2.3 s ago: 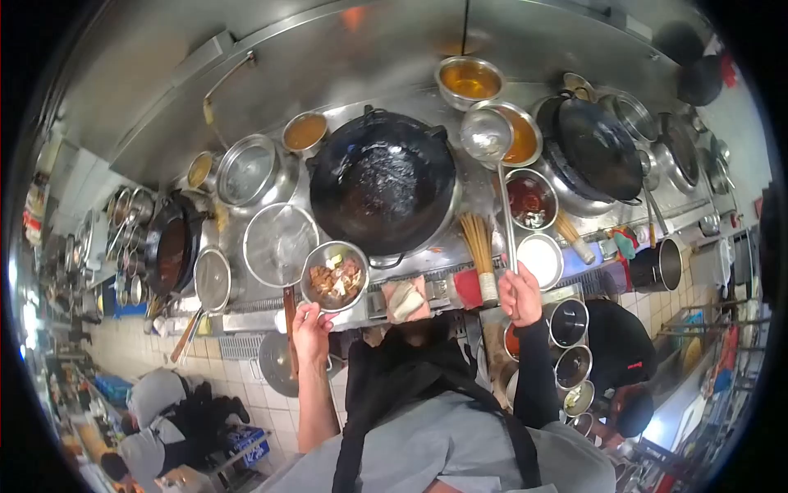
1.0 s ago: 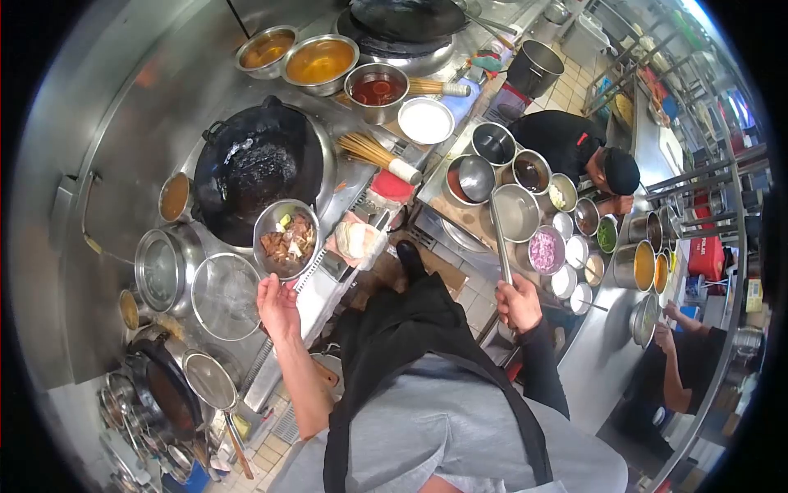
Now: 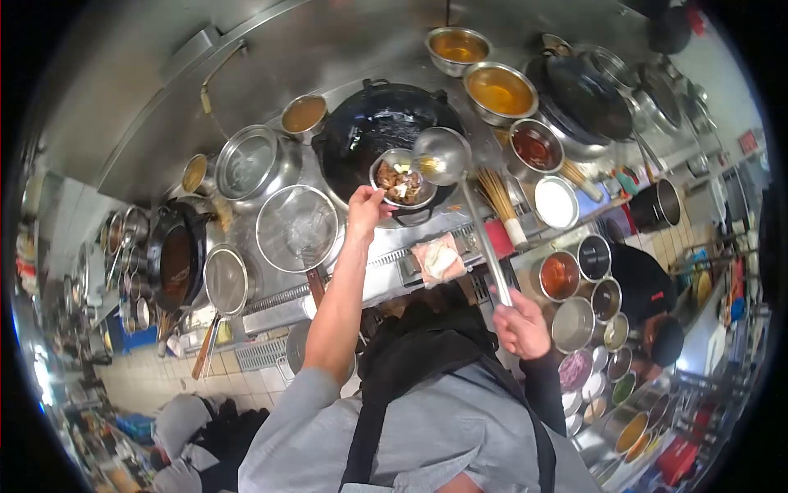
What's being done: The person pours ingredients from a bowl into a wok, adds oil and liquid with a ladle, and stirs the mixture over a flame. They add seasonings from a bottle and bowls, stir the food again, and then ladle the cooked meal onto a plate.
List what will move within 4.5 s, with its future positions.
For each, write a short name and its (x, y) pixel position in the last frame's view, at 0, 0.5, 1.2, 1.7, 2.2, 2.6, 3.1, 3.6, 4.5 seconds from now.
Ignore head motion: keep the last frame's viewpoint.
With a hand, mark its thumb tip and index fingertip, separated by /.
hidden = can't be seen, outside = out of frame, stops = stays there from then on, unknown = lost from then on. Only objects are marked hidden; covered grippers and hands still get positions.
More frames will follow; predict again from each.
small steel bowl: (403, 180) (398, 126) (287, 239) (302, 458) (334, 473) (323, 461) (304, 447) (306, 441) (295, 342)
long-handled steel ladle: (470, 207) (473, 152) (395, 179) (315, 401) (336, 376) (334, 393) (319, 398) (314, 369) (377, 258)
left hand: (381, 189)/(380, 193) (390, 173)/(390, 159) (301, 274)/(304, 276) (327, 469)/(328, 468) (359, 482)/(360, 480) (346, 471)/(348, 471) (325, 456)/(328, 456) (328, 453)/(331, 453) (305, 360)/(306, 361)
right hand: (502, 308)/(494, 290) (505, 229)/(498, 213) (471, 246)/(459, 246) (366, 397)/(368, 400) (368, 383)/(373, 379) (370, 394)/(373, 395) (365, 399)/(366, 401) (378, 366)/(375, 374) (458, 271)/(444, 282)

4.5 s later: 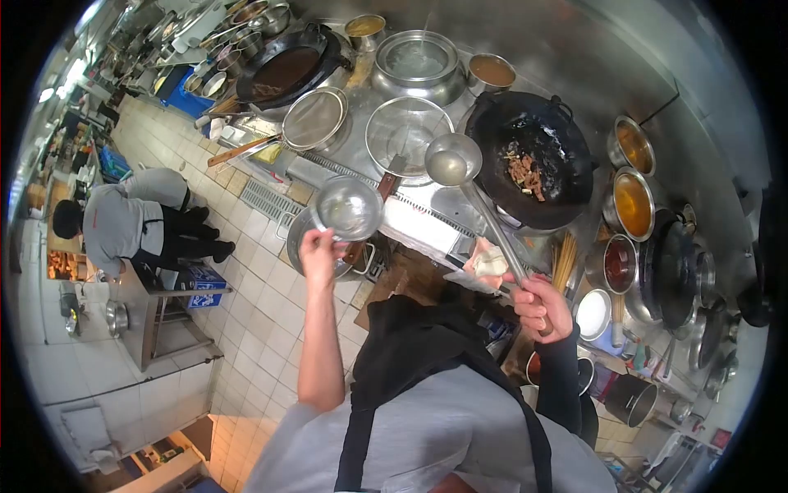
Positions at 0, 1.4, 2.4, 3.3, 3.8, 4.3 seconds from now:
small steel bowl: (347, 208) (585, 130) (286, 416) outside stops
long-handled steel ladle: (484, 212) (585, 207) (327, 264) (339, 273) (312, 283) (353, 180)
left hand: (330, 230)/(329, 231) (540, 152)/(543, 144) (303, 434)/(302, 429) (308, 425)/(314, 423) (324, 403)/(326, 402) (338, 410)/(341, 412)
right hand: (528, 280)/(510, 277) (577, 289)/(582, 276) (395, 295)/(382, 300) (363, 301)/(369, 302) (348, 311)/(344, 315) (383, 231)/(389, 222)

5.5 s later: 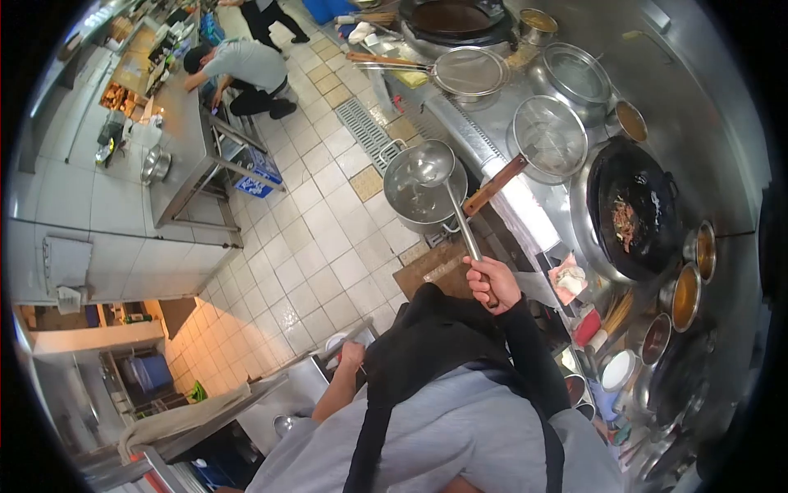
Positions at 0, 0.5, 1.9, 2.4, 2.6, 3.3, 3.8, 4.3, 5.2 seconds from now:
long-handled steel ladle: (456, 207) (629, 226) (652, 279) (616, 403) (578, 439) (561, 454) (564, 451) (570, 439) (643, 306)
left hand: (362, 356)/(360, 353) (417, 289)/(416, 288) (615, 263)/(618, 262) (611, 264)/(615, 266) (611, 262)/(614, 263) (609, 263)/(612, 264) (612, 264)/(614, 265) (612, 263)/(614, 263) (605, 261)/(613, 265)
right hand: (475, 262)/(469, 261) (621, 307)/(611, 297) (617, 310)/(614, 309) (565, 412)/(566, 407) (541, 432)/(537, 431) (524, 453)/(524, 448) (530, 445)/(528, 441) (536, 431)/(536, 426) (601, 338)/(603, 323)

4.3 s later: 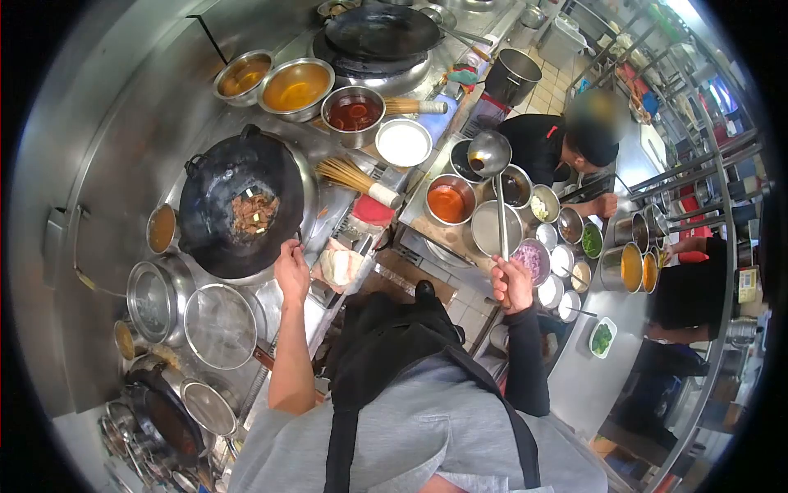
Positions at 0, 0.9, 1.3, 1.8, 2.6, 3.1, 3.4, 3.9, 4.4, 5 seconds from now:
long-handled steel ladle: (500, 203) (320, 215) (534, 225) (540, 231) (521, 211) (277, 223) (273, 205) (540, 265) (582, 373) (562, 384)
squeeze bottle of brown sauce: hidden hidden hidden hidden hidden hidden hidden hidden (625, 464) (541, 443)
left hand: (297, 249)/(296, 243) (299, 254)/(298, 243) (299, 247)/(298, 243) (298, 246)/(297, 241) (295, 254)/(293, 247) (283, 255)/(280, 254) (318, 255)/(313, 242) (489, 330)/(496, 310) (556, 378)/(556, 374) (544, 381)/(543, 378)
right hand: (502, 260)/(497, 259) (377, 262)/(361, 266) (526, 294)/(521, 290) (536, 285)/(531, 283) (512, 296)/(505, 288) (322, 276)/(326, 269) (336, 287)/(336, 290) (679, 397)/(686, 394) unknown

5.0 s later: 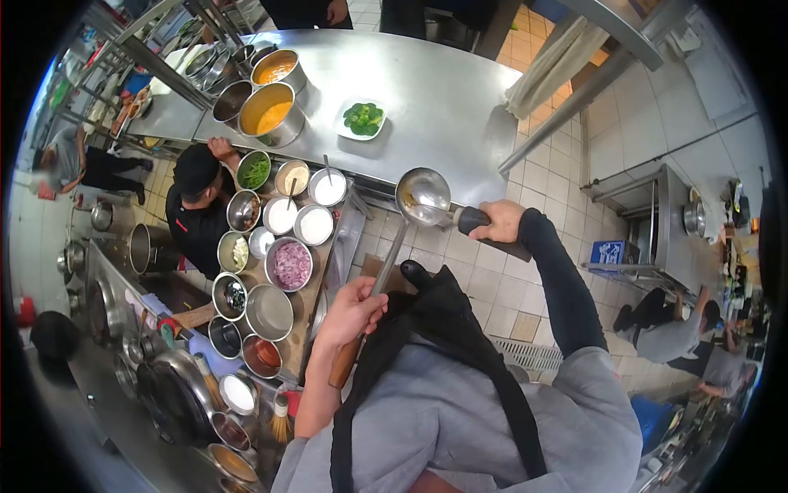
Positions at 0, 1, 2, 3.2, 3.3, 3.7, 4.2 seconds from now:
long-handled steel ladle: (394, 250) (380, 245) (359, 263) (382, 262) (380, 260) (378, 239) (356, 257)
squeeze bottle of brown sauce: (495, 233) (621, 8) hidden hidden hidden hidden hidden
squeeze bottle of black sauce: hidden hidden hidden (463, 207) (470, 214) (484, 115) hidden
left hand: (385, 297)/(384, 290) (366, 299)/(367, 288) (360, 309)/(361, 307) (375, 307)/(375, 297) (374, 307)/(374, 297) (370, 296)/(373, 286) (355, 331)/(355, 312)
right hand: (474, 234)/(487, 220) (668, 5)/outside unknown

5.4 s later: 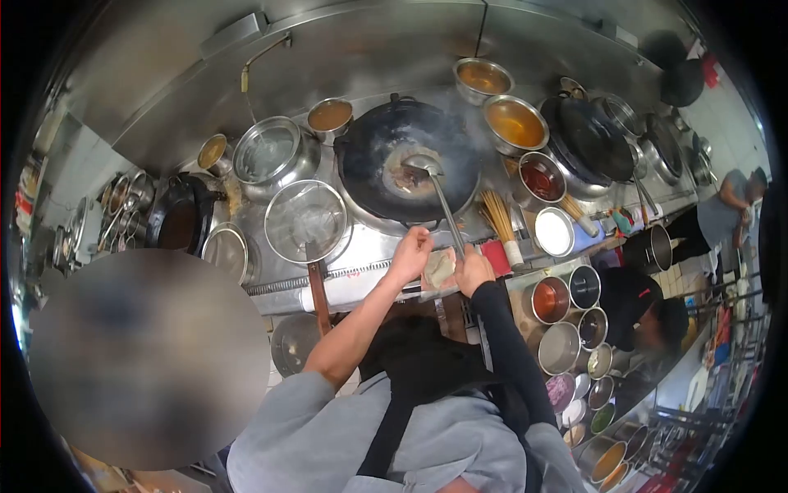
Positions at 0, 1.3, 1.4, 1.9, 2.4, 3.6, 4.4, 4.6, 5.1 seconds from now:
long-handled steel ladle: (443, 203) (463, 189) (471, 180) (443, 161) (472, 171) (458, 195) (442, 173) (453, 176) (422, 188)
left hand: (431, 239)/(429, 233) (454, 243)/(450, 241) (450, 232)/(446, 231) (444, 229)/(440, 227) (446, 227)/(443, 223) (442, 234)/(440, 231) (433, 229)/(432, 224) stops
right hand: (455, 257)/(464, 252) (505, 240)/(502, 225) (499, 235)/(500, 221) (458, 205)/(460, 197) (488, 223)/(488, 215) (485, 213)/(474, 219) (462, 231)/(462, 230) (466, 234)/(468, 230) (476, 230)/(472, 210)

